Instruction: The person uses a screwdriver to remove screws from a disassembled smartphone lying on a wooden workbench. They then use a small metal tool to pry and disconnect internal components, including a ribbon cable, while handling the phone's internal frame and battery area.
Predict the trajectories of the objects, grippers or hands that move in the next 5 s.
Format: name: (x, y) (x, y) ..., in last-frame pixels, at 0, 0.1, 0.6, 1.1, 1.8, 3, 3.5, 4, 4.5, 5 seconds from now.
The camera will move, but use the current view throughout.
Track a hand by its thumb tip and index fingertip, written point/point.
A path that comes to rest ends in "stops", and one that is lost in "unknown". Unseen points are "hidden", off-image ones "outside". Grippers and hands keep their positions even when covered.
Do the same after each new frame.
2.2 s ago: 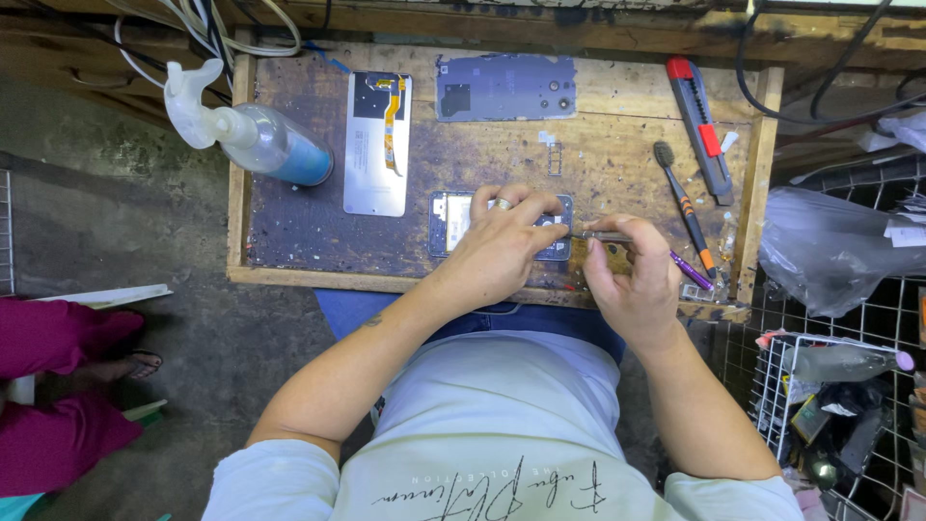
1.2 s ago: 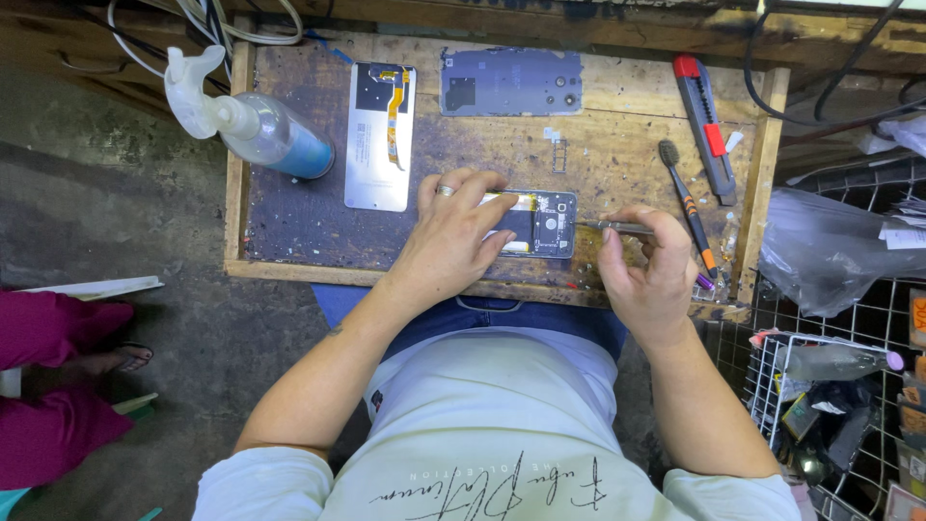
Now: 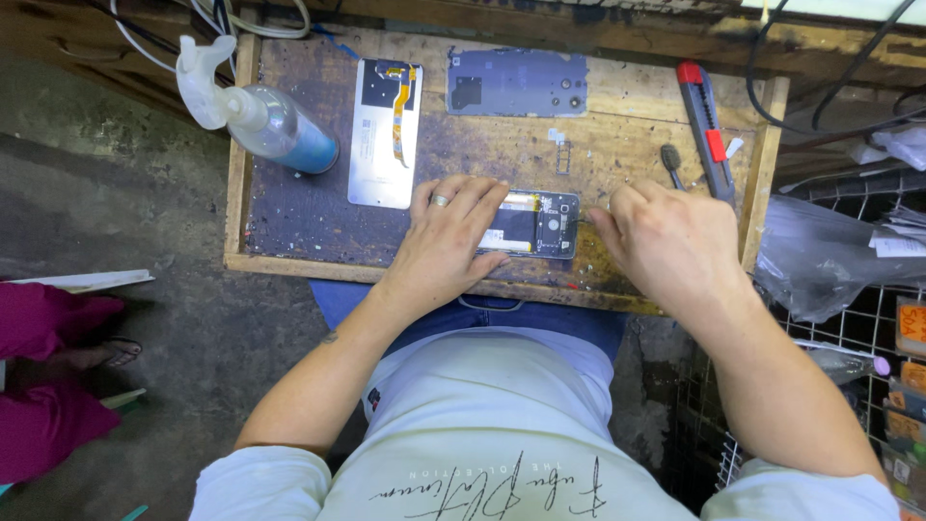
silver precision screwdriver: (593, 220) (592, 218) (592, 219) (587, 219) (630, 218) (641, 199) (641, 193) (614, 223) (596, 228) (588, 221)
left hand: (505, 263)/(504, 186) (501, 261)/(500, 185) (503, 263)/(498, 187) (504, 266)/(499, 190) (514, 163)/(514, 169) (541, 212)/(533, 212) (552, 219)/(545, 213) (545, 245)/(567, 230) (542, 240)/(564, 220) (494, 256)/(498, 185)
right hand: (595, 213)/(630, 221) (595, 241)/(594, 212) (588, 214)/(614, 219) (590, 208)/(621, 217) (635, 224)/(644, 216) (620, 209)/(690, 182) (617, 205)/(678, 168) (599, 229)/(633, 200) (589, 236)/(600, 216) (585, 236)/(603, 218)

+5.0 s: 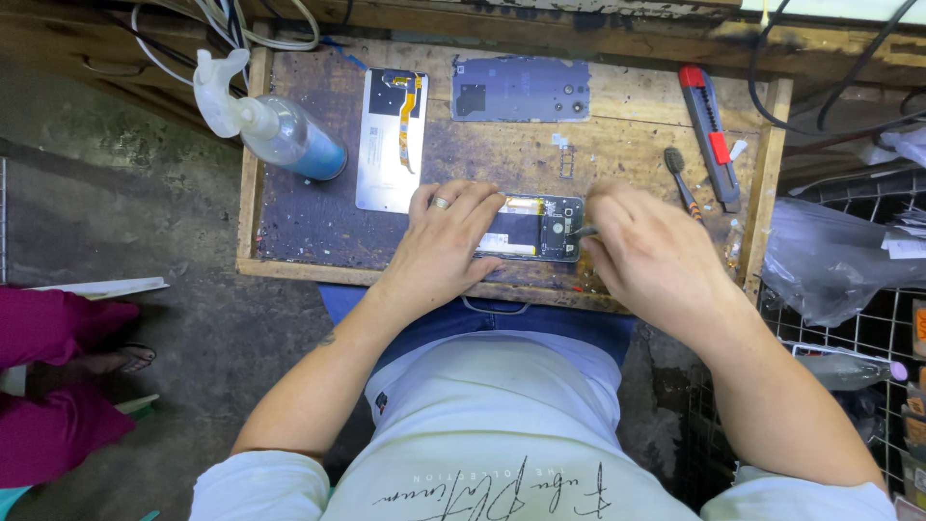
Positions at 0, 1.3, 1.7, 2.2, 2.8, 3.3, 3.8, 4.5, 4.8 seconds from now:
silver precision screwdriver: (587, 232) (581, 234) (647, 211) (661, 232) (658, 228) (650, 232) (661, 241) (650, 230) (635, 242)
left hand: (497, 265)/(500, 196) (497, 269)/(492, 206) (505, 233)/(508, 196) (550, 174)/(542, 177) (560, 222)/(558, 218) (557, 227)/(548, 216) (562, 230)/(554, 210) (572, 242)/(567, 231) (560, 258)/(589, 235)
right hand: (585, 246)/(603, 229) (580, 233)/(608, 232) (643, 222)/(659, 201) (647, 236)/(688, 220) (636, 231)/(692, 214) (627, 236)/(687, 217) (633, 245)/(707, 231) (626, 241)/(689, 209) (613, 248)/(655, 222)

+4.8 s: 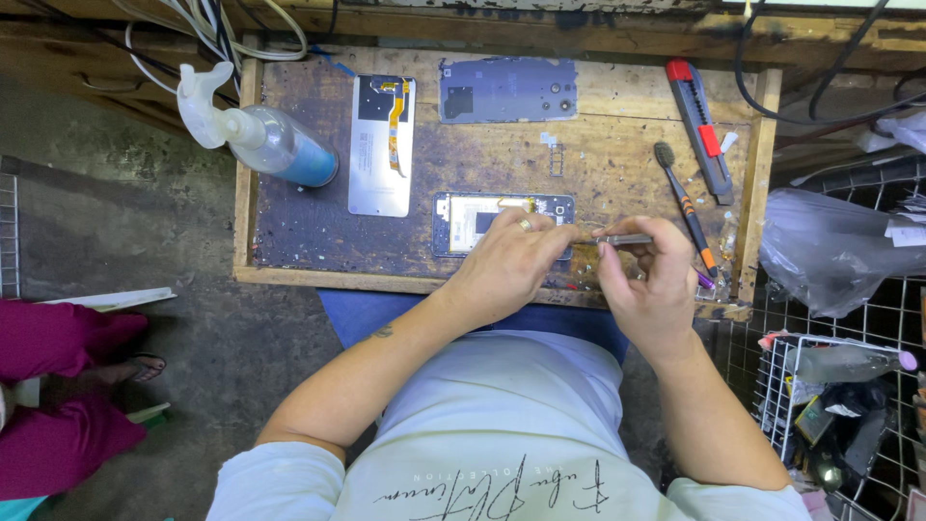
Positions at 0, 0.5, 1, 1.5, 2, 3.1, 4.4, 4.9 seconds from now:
silver precision screwdriver: (622, 239) (608, 244) (576, 247) hidden hidden (624, 236) (655, 231) (665, 235)
left hand: (549, 258)/(576, 234) (548, 261)/(571, 234) (504, 261)/(497, 200) (488, 268)/(484, 199) (490, 267)/(483, 199) (528, 156)/(524, 156) (536, 183)/(525, 190) (568, 243)/(565, 247)
right hand: (602, 246)/(640, 218) (589, 247)/(620, 225) (578, 261)/(594, 249) (577, 251)/(607, 248) (580, 246)/(611, 250) (623, 242)/(634, 236) (638, 230)/(673, 222) (642, 243)/(714, 217)

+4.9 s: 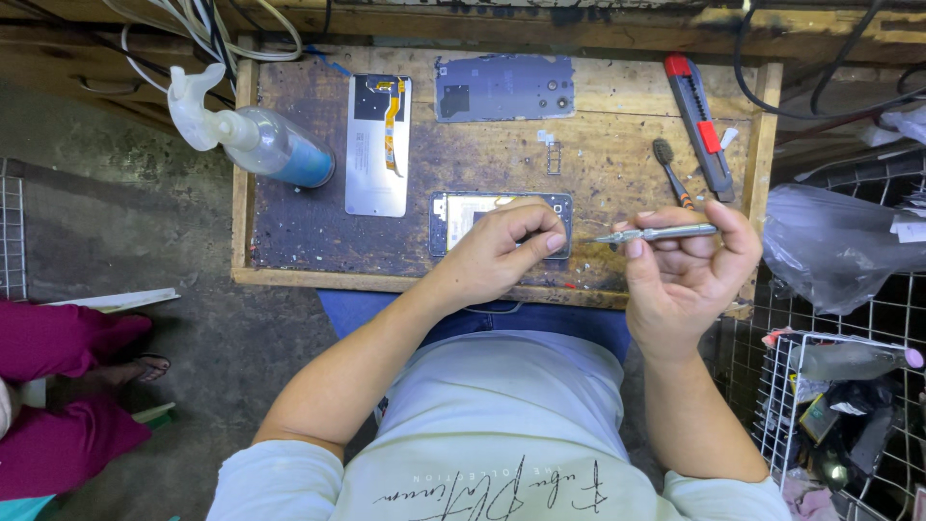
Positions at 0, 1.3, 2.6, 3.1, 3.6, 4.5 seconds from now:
silver precision screwdriver: (658, 233) (654, 233) (576, 254) (564, 256) (587, 247) (624, 232)
left hand: (561, 241)/(558, 245) (558, 241)/(553, 240) (531, 270)/(558, 249) (504, 260)/(494, 192) (504, 263)/(492, 195) (511, 164)/(514, 160)
right hand: (635, 241)/(707, 214) (631, 240)/(707, 217) (580, 267)/(588, 253) (566, 274)/(576, 258) (578, 264)/(580, 259) (629, 238)/(645, 237)

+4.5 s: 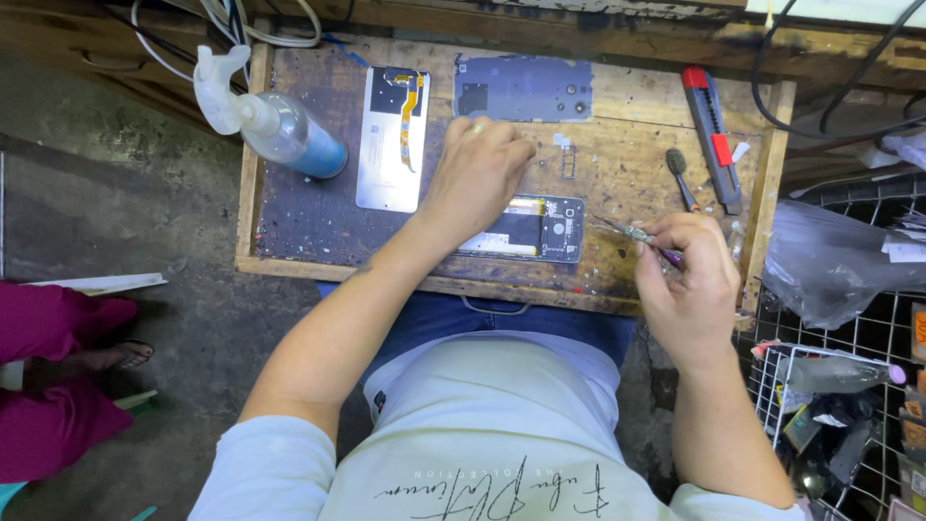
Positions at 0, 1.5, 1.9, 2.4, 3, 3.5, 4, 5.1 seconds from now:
silver precision screwdriver: (638, 234) (656, 237) (633, 222) (606, 201) (583, 202) (578, 202) (580, 201) (652, 253)
left hand: (527, 161)/(530, 157) (562, 215)/(568, 227) (566, 217)/(568, 214) (537, 223)/(568, 199) (515, 235)/(514, 180) (478, 258)/(471, 180) stops
right hand: (642, 241)/(659, 240) (631, 244)/(708, 234) (615, 230)/(670, 208) (594, 207)/(620, 182) (570, 204)/(605, 208) (572, 205)/(587, 184) (579, 204)/(598, 191) (662, 260)/(672, 251)

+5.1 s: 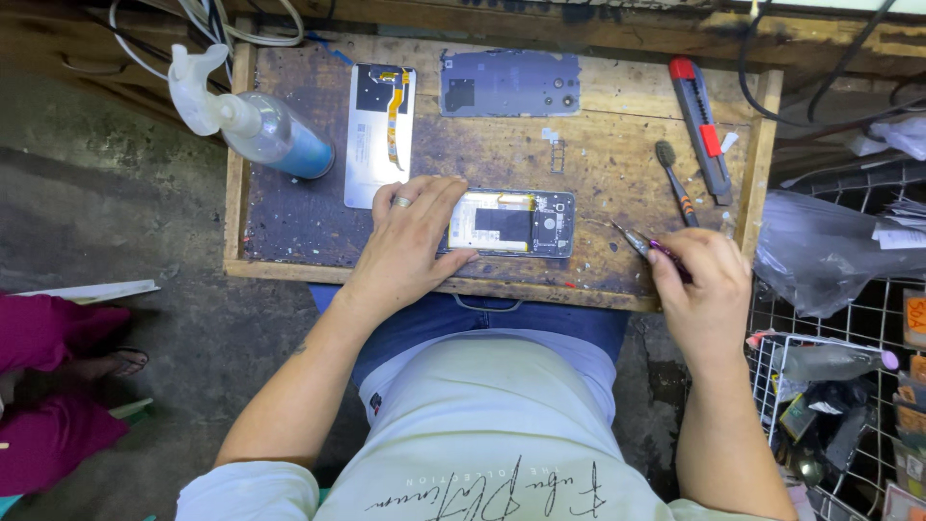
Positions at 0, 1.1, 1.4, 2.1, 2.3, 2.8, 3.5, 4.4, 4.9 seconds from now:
silver precision screwdriver: (644, 247) (631, 249) (623, 252) (617, 249) (628, 251) (639, 255) (644, 263) hidden hidden
purple precision screwdriver: (664, 250) (664, 250) (664, 250) (664, 250) (664, 250) hidden hidden (607, 250) (607, 251)
right hand: (654, 254)/(664, 246) (638, 266)/(646, 244) (632, 255)/(634, 245) (622, 257)/(624, 240) (635, 259)/(643, 231) (654, 262)/(649, 244) (662, 264)/(660, 250) (589, 259)/(578, 243) (591, 261)/(577, 245)

